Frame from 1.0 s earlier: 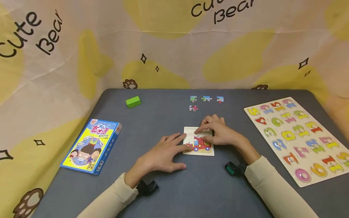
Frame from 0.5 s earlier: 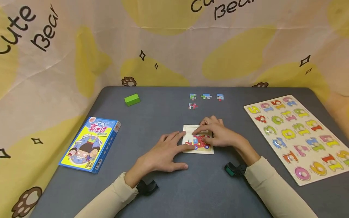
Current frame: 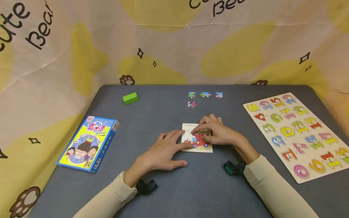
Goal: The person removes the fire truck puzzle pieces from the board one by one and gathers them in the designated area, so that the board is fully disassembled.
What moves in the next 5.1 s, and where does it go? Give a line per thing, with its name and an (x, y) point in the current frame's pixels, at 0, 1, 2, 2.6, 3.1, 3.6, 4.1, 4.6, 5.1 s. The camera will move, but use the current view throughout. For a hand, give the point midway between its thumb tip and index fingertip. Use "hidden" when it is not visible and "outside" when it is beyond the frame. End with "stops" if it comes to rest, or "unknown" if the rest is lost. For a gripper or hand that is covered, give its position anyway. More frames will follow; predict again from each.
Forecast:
red and blue truck cab puzzle piece: (197, 137) (197, 137) (197, 137) (198, 132) (206, 115) (205, 108) (205, 105) stops
right hand: (196, 136) (194, 138) (194, 138) (196, 132) (204, 114) (205, 108) (206, 106) (206, 105) (201, 133)

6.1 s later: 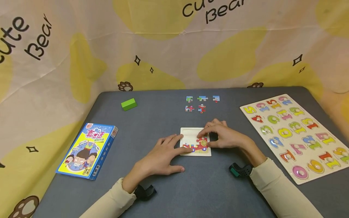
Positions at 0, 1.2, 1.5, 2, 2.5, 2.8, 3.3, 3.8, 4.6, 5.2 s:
red puzzle piece with yellow hose reel: (203, 142) (204, 135) (206, 130) (210, 125) (213, 116) (214, 112) (214, 110) stops
right hand: (201, 142) (202, 136) (204, 131) (207, 126) (211, 117) (212, 110) (214, 108) (214, 107) (198, 127) (188, 146)

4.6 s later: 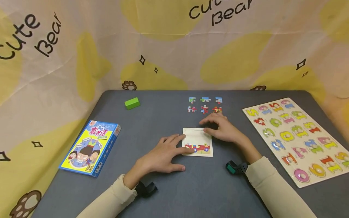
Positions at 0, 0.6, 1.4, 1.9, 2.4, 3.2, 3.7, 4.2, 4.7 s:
red and white striped corner puzzle piece: (189, 147) (189, 147) (189, 148) (189, 147) (188, 147) (189, 145) (195, 128) (192, 120) (192, 120)
left hand: (188, 160) (182, 145) stops
right hand: (200, 127) (190, 146) (189, 146) (188, 146) (189, 148) (189, 148) (194, 130) (191, 121) (193, 122)

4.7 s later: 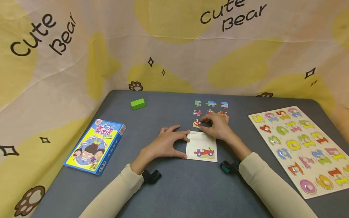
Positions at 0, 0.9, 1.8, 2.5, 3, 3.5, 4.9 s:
right hand: (198, 125) (204, 125) (203, 141) (204, 141) (202, 152) stops

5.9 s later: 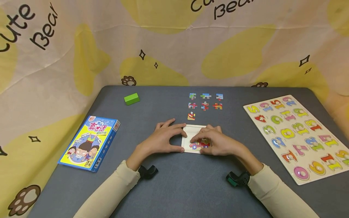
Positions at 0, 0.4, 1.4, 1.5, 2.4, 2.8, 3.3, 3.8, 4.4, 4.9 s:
red puzzle piece with blue wheel: (196, 145) (196, 145) (204, 126) (205, 123) (204, 117) stops
right hand: (194, 148) (194, 148) (202, 128) (203, 125) (204, 118) (206, 119) (206, 118) (206, 116) (203, 138) (203, 147)

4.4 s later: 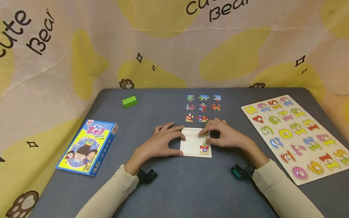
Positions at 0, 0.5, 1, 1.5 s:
right hand: (201, 139) (201, 148) stops

